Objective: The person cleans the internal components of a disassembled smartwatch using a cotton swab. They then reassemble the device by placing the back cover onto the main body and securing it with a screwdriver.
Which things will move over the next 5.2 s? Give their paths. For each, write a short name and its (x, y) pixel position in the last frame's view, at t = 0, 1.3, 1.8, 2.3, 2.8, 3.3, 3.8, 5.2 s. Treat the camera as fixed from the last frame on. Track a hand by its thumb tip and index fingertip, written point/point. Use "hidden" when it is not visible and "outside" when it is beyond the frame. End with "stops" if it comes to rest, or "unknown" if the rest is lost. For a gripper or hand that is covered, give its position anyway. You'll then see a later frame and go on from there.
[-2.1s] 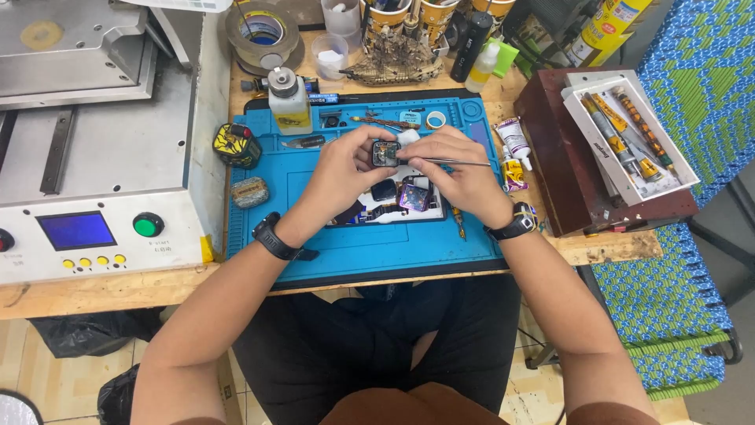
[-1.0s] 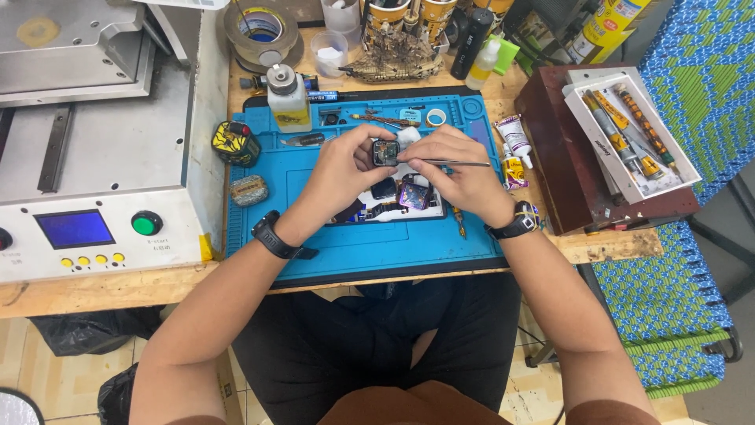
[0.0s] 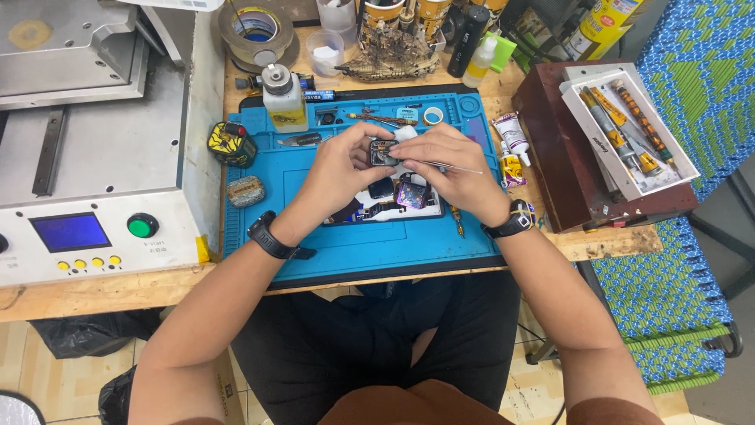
long metal tweezers: (440, 164) (443, 160) (443, 155) (446, 156) (447, 148) (447, 155) stops
right hand: (400, 160)/(392, 156) (404, 157)/(396, 156) (404, 155)/(397, 152) stops

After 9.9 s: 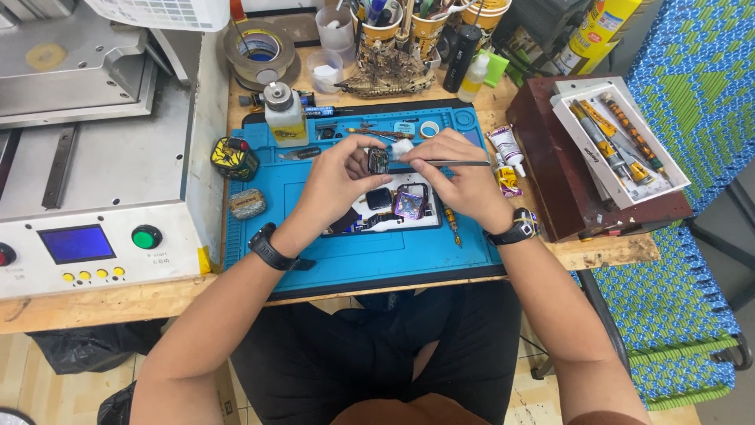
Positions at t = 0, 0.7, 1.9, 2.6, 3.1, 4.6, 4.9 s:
open smartwatch body: (377, 161) (369, 140) (377, 148) (376, 147) (379, 146) (381, 157) (380, 158)
left hand: (384, 179)/(380, 145) (366, 145)/(371, 117) (368, 146)/(384, 122) (369, 145)/(386, 124) (375, 146)/(388, 120) (388, 174)/(393, 132) (386, 173)/(394, 133)
right hand: (409, 158)/(402, 159) (422, 148)/(410, 149) (415, 154)/(405, 157) stops

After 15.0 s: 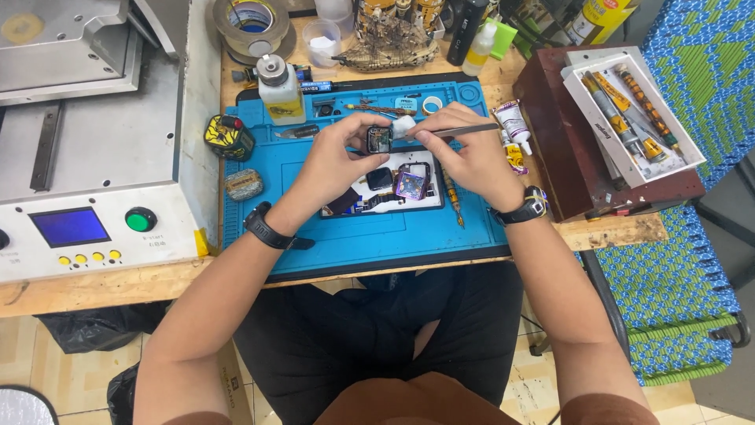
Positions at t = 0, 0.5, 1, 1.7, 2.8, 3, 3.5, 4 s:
left hand: (383, 157)/(388, 119) (384, 156)/(388, 115) (383, 157)/(389, 115) (384, 157)/(389, 111) (382, 161)/(382, 122) (382, 159)/(381, 116) (382, 155)/(378, 116) (384, 159)/(372, 122)

